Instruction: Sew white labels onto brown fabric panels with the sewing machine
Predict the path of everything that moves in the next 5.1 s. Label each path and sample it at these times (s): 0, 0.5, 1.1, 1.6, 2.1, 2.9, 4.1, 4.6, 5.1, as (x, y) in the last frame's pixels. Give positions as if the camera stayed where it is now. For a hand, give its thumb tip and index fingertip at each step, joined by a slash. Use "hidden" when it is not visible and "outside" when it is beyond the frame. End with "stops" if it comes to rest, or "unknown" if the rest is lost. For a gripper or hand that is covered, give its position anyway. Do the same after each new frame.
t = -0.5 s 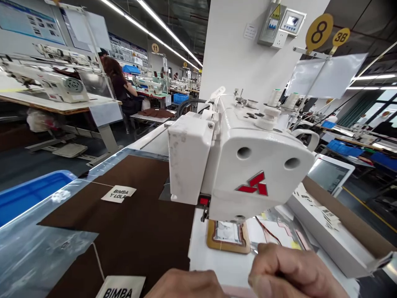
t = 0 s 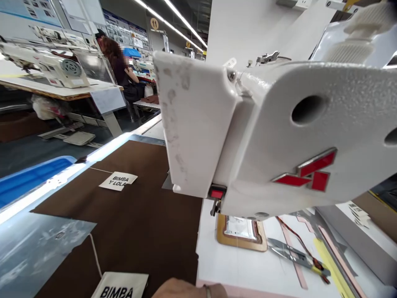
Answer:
white sewing thread: hidden (253, 251) (249, 246) (248, 245) (247, 245) stops

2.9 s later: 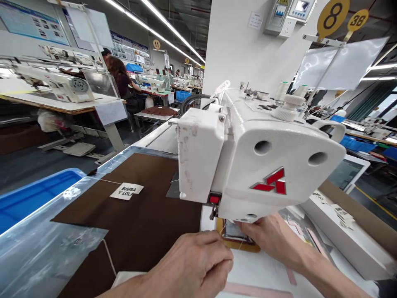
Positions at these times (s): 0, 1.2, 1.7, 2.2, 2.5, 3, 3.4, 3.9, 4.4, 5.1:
white sewing thread: (240, 246) (241, 246) (240, 246) (240, 246) (240, 246) (240, 247) (240, 247) (240, 248) (223, 268) (225, 270)
left hand: (217, 262)/(214, 283) (219, 261)/(216, 282) (219, 264)/(217, 285) (222, 263)/(217, 283) (221, 263)/(218, 283) (221, 260)/(217, 279) (220, 264)/(219, 281) (220, 264)/(217, 281) (210, 230)/(212, 246) (228, 220)/(217, 239)
right hand: (247, 223)/(256, 227) (246, 225)/(253, 227) (243, 222)/(251, 229) (245, 225)/(251, 231) (244, 226)/(251, 233) (245, 227)/(251, 238) (244, 226)/(251, 239) (242, 225)/(259, 239) (240, 221)/(245, 235) (251, 222)/(250, 233)

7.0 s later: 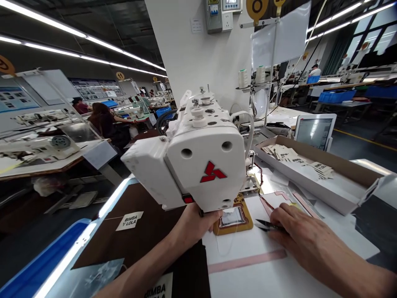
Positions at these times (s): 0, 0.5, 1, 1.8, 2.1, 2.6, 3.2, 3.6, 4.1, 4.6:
metal thread snips: (270, 226) (242, 220) (238, 217) stops
white sewing thread: (223, 251) (216, 241) (216, 242) (215, 244) stops
left hand: (222, 212)/(209, 228) (209, 222)/(207, 235) (208, 225)/(209, 238) stops
right hand: (274, 230)/(277, 234) (236, 220)/(244, 233) (231, 218)/(240, 232) (229, 217)/(232, 228) (230, 218)/(236, 231) (231, 219)/(239, 230) stops

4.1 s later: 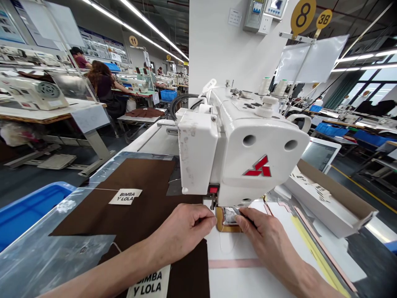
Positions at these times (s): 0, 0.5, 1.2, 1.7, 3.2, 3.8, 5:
left hand: (216, 219)/(213, 234) (216, 219)/(212, 234) (216, 219)/(212, 235) (216, 219)/(212, 235) (214, 220)/(210, 236) (215, 220)/(210, 236) (210, 223)/(205, 238)
right hand: (239, 217)/(245, 230) (238, 217)/(244, 231) (238, 217)/(243, 230) (238, 216)/(238, 226) (237, 217)/(241, 229) (238, 216)/(236, 222) (235, 211)/(246, 236)

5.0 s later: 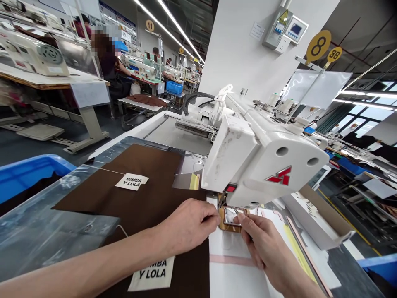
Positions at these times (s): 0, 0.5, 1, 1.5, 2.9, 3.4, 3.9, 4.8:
metal thread snips: (242, 216) (242, 217) (242, 217) (245, 220) (248, 234) (238, 251) (227, 271) (220, 243)
white sewing thread: (224, 236) (224, 236) (224, 236) (224, 236) (226, 230) (238, 236) (250, 265) (251, 239)
left hand: (214, 219)/(208, 232) (214, 219)/(209, 232) (214, 219)/(208, 232) (213, 219)/(207, 231) (223, 238)/(223, 245) outside (241, 262)/(227, 279) (245, 229)/(235, 247)
right hand: (238, 211)/(245, 235) (237, 213)/(242, 231) (237, 215)/(236, 228) (238, 218)/(236, 225) (253, 248)/(260, 262) unknown

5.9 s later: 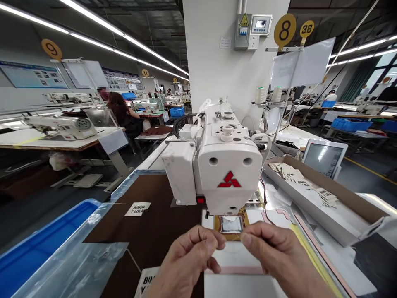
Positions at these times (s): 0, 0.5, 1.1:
white sewing thread: (231, 238) (229, 223) (229, 223)
left hand: (216, 238)/(216, 255) (218, 232)/(218, 248) (220, 230)/(214, 247)
right hand: (243, 232)/(244, 251) (243, 217)/(249, 229) (240, 217)/(247, 230)

